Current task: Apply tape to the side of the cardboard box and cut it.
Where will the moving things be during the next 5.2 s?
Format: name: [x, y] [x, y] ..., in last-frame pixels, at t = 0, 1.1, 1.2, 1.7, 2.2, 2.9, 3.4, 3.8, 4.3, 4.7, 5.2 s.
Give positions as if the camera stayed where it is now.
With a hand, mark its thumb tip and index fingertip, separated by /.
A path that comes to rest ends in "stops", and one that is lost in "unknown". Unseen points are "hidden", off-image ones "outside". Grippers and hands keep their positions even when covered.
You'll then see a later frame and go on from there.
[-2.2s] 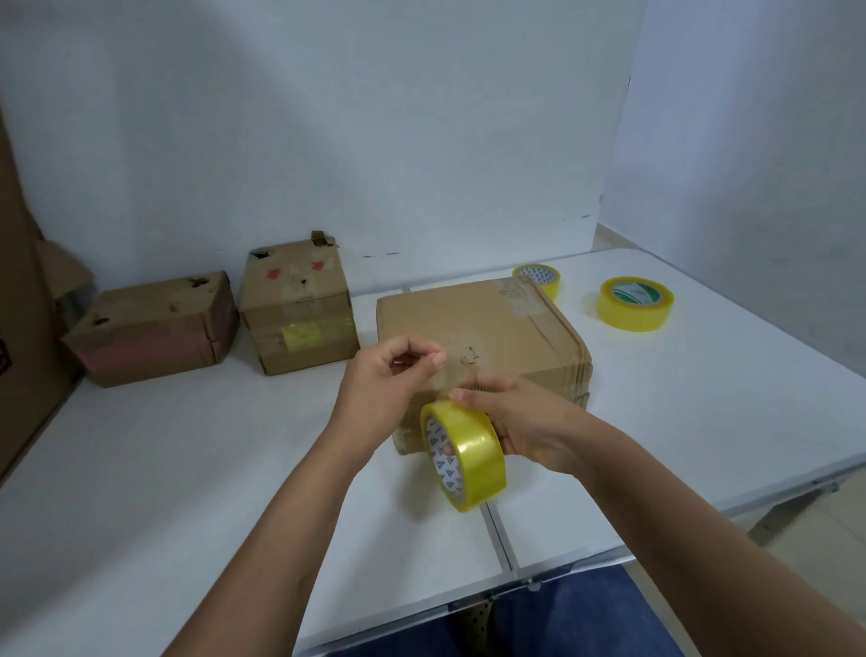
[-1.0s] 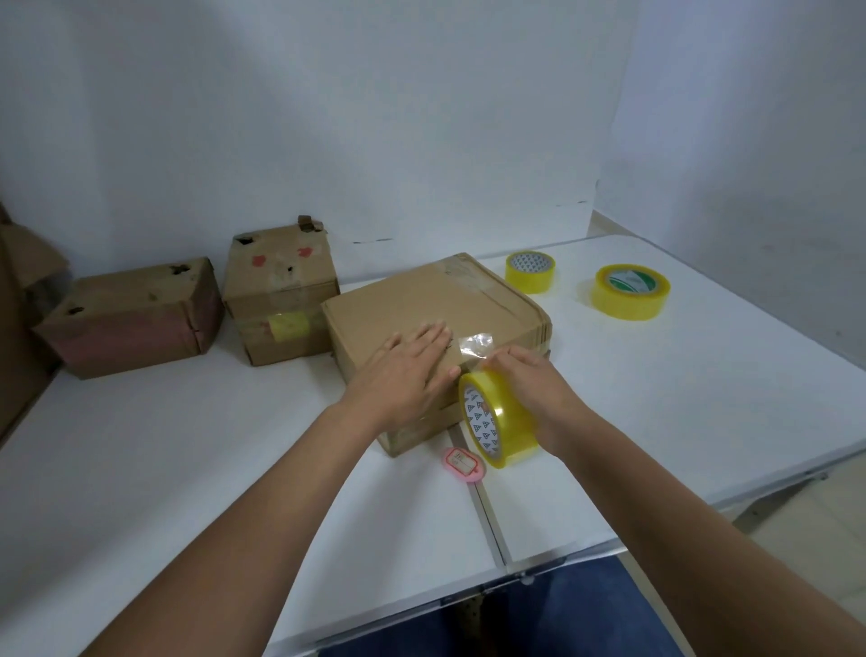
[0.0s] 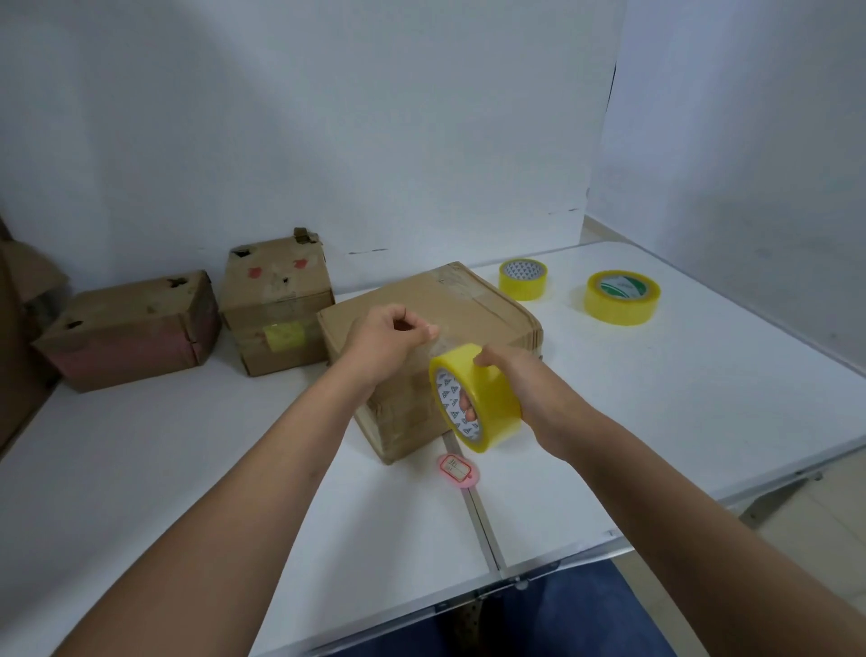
yellow tape roll: [475, 397] [480, 413] [480, 413] [479, 414] [482, 413] [469, 426] [474, 450] [456, 455] [462, 449] [488, 455] [481, 447]
left hand: [441, 328]/[428, 334] [422, 321]/[412, 325] [422, 320]/[412, 325] [392, 312]/[391, 301] [428, 345]/[429, 321] [431, 354]/[437, 332] [432, 356]/[438, 332] [452, 374]/[438, 333] [451, 373]/[441, 330] [452, 374]/[440, 331] [442, 360]/[437, 328]
right hand: [477, 358]/[481, 370] [470, 363]/[466, 390] [472, 363]/[464, 389] [473, 369]/[463, 396] [473, 371]/[466, 400] [457, 384]/[449, 410] [458, 396]/[447, 418] [453, 397]/[436, 421] [499, 405]/[474, 427] [463, 406]/[504, 438] [413, 449]/[406, 446]

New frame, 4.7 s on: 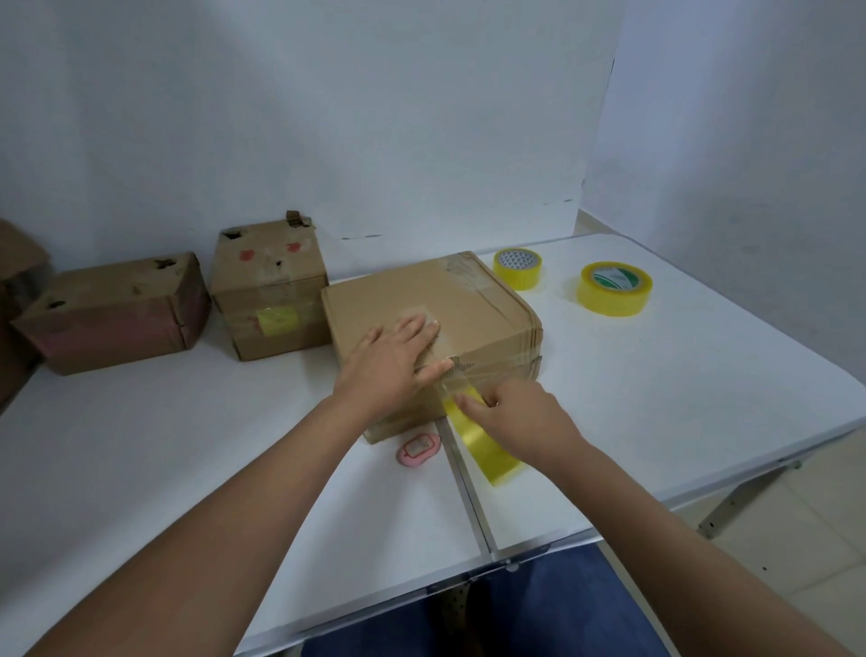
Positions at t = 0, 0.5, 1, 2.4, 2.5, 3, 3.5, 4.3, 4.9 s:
flat cardboard box with shipping label: [432, 336] [431, 335] [431, 337] [452, 332] [454, 336] [443, 330] stops
yellow tape roll: [484, 436] [479, 428] [479, 428] [479, 428] [474, 434] [422, 425] [416, 442] [417, 457] [417, 457]
small pink cutter: [418, 450] hidden hidden [467, 325] [456, 318] [440, 316] [433, 314] [457, 320] [440, 344]
left hand: [446, 359]/[434, 316] [436, 345]/[432, 314] [422, 341]/[431, 322] [413, 396]/[425, 411] [442, 399]/[455, 429] [434, 385]/[447, 398] [431, 393]/[440, 417] [427, 402]/[433, 406] [427, 399]/[433, 403]
right hand: [457, 391]/[498, 422] [407, 432]/[399, 430] [443, 468]/[424, 438] [465, 334]/[459, 332] [468, 336]/[451, 346] [428, 358]/[432, 328] [420, 358]/[429, 328] [460, 317]/[441, 292] [432, 345]/[435, 342]

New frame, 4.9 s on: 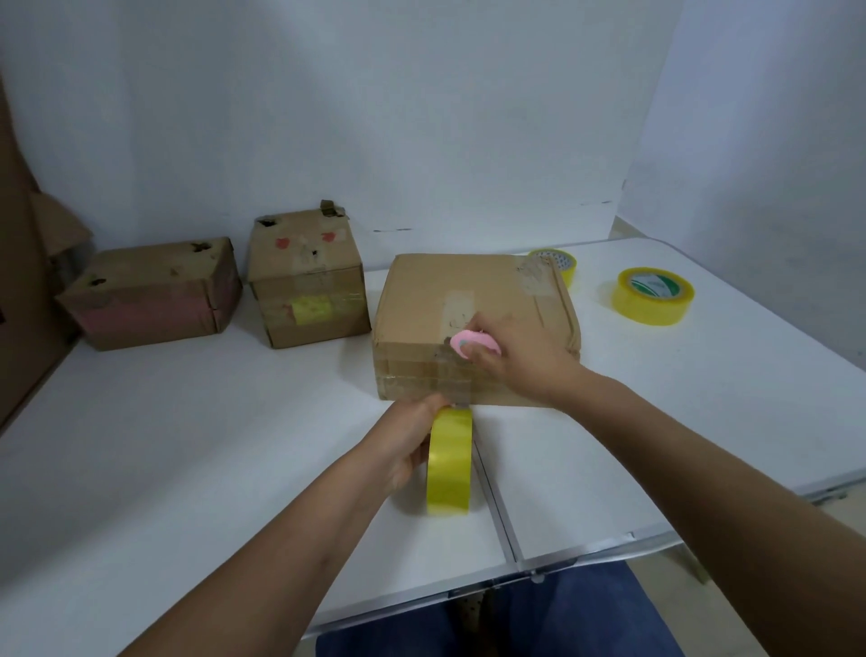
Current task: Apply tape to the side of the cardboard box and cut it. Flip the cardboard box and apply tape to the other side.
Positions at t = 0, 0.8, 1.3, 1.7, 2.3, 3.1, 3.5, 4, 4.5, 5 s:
flat cardboard box with shipping label: [475, 328] [475, 326] [475, 327] [475, 325] [479, 323] [479, 323] [480, 322] [479, 319] [484, 318] [473, 205]
yellow tape roll: [449, 459] [448, 458] [444, 455] [339, 383] [332, 374] [343, 348] stops
small pink cutter: [475, 344] [483, 340] [467, 307] [467, 308] [470, 304] [475, 305] [477, 306] [521, 277] [599, 274] [592, 293]
left hand: [458, 400]/[463, 404] [454, 403]/[464, 400] [443, 402]/[438, 408] [301, 402]/[306, 400] [309, 409]/[282, 399] [450, 366]/[464, 363] [441, 371]/[448, 378] [467, 344]/[465, 300] [480, 353]/[489, 298] [411, 182]/[422, 176]
right hand: [466, 345]/[469, 341] [480, 337]/[481, 339] [449, 347]/[451, 306] [449, 346]/[452, 306] [453, 341]/[457, 304] [467, 318]/[458, 307] [482, 333]/[460, 308] [518, 312]/[499, 284] [589, 295]/[575, 265] [575, 274]/[563, 298]

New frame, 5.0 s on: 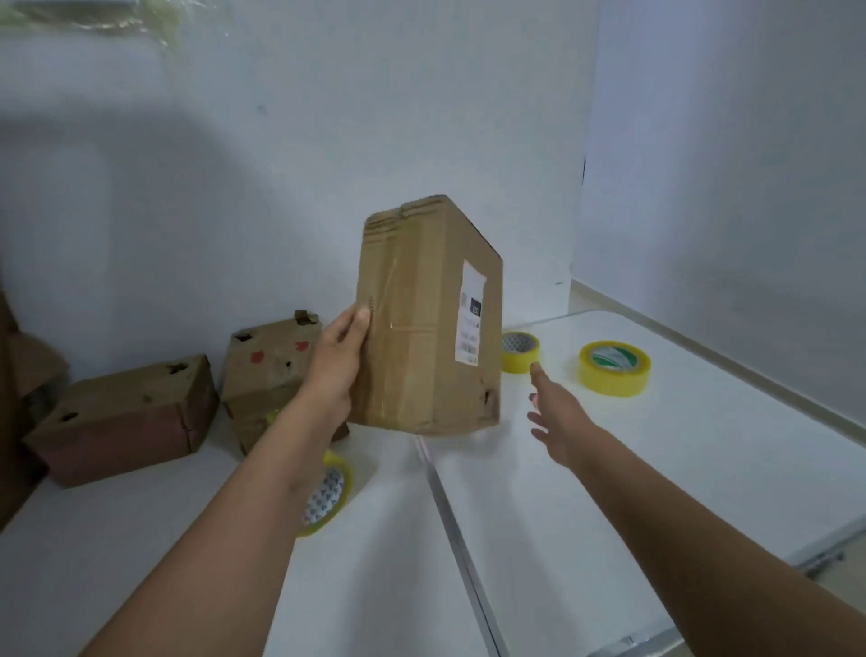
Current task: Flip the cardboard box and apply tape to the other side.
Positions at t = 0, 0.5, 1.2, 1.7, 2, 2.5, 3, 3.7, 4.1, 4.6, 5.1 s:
flat cardboard box with shipping label: [428, 318] [433, 396] [454, 417] [455, 397] [455, 407] [432, 451] [400, 453] [396, 454] [397, 453] [401, 444] [403, 448]
small pink cutter: [550, 384] [547, 403] [561, 434] [550, 435] [544, 435] [534, 436] [467, 428] [470, 426] [469, 422] [503, 412] [516, 495]
left hand: [370, 304]/[380, 298] [361, 380]/[380, 388] [403, 414]/[372, 375] [393, 387]/[385, 356] [384, 388]/[393, 370] [401, 450]/[400, 423] [455, 506]/[430, 450] [453, 504]/[430, 458] [451, 503]/[433, 455] [462, 478]/[461, 434] [336, 499]/[297, 447]
right hand: [532, 365]/[528, 385] [559, 392]/[523, 405] [546, 425]/[525, 443] [546, 441]/[521, 446] [559, 439]/[539, 450] [514, 437]/[500, 434] [455, 458]/[451, 450] [457, 457]/[457, 457] [457, 453]/[455, 449] [490, 424]/[473, 419] [524, 488]/[519, 497]

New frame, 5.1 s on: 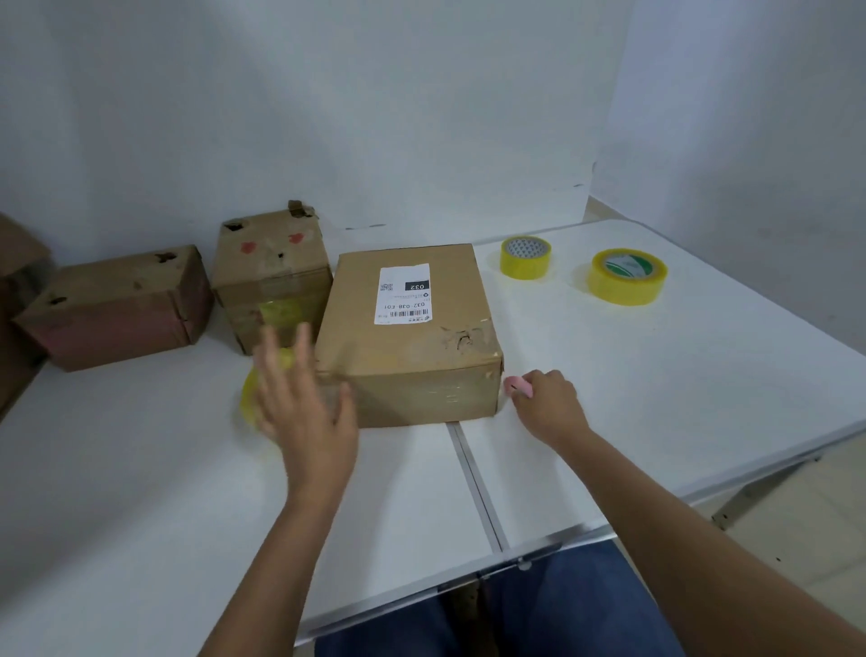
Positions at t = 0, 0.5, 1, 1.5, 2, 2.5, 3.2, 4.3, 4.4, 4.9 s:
flat cardboard box with shipping label: [409, 335] [409, 335] [409, 335] [409, 335] [409, 335] [409, 335] [398, 343] [378, 351] stops
yellow tape roll: [267, 390] [278, 388] [269, 388] [287, 312] [454, 372] [462, 414] [508, 427] [467, 450] [467, 441] [485, 449]
left hand: [337, 384]/[294, 331] [271, 397]/[271, 413] [254, 398]/[237, 408] [267, 332]/[251, 310] [429, 361]/[456, 299] [448, 405]/[457, 324] [437, 385]/[403, 337] [446, 367]/[446, 367] [444, 361]/[443, 357] [434, 313]/[429, 313]
right hand: [525, 385]/[518, 393] [508, 382]/[520, 359] [519, 363]/[523, 339] [507, 299]/[508, 277] [488, 286]/[459, 323] [464, 350]/[444, 358] [491, 364]/[490, 376] [438, 385]/[453, 379] [445, 373]/[450, 406] [465, 395]/[462, 432]

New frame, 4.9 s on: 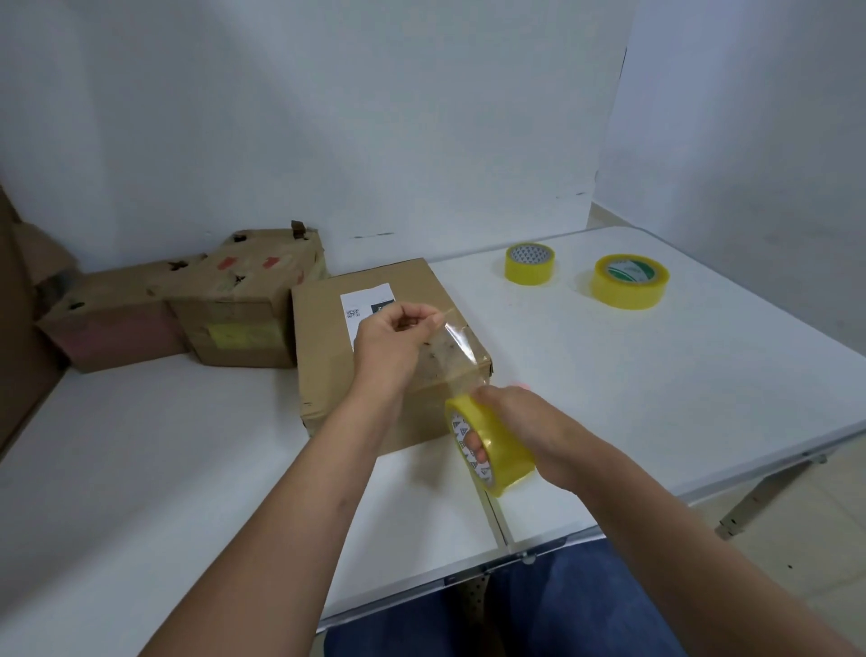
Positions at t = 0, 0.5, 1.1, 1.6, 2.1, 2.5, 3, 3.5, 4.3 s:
yellow tape roll: [489, 443] [490, 424] [488, 427] [486, 429] [486, 428] [484, 427] [485, 425] [482, 430] [482, 452]
left hand: [439, 316]/[435, 316] [436, 310]/[432, 311] [440, 321]/[423, 318] [433, 329]/[443, 317] [452, 358]/[458, 327] [447, 356]/[449, 322] [452, 354]/[433, 320] [438, 352]/[451, 334] [460, 384]/[456, 335]
right hand: [469, 393]/[467, 428] [469, 381]/[464, 404] [468, 377]/[462, 407] [465, 380]/[459, 409] [467, 375]/[456, 408] [466, 389]/[464, 408] [466, 385]/[457, 409] [470, 394]/[463, 412] [470, 398]/[460, 421]

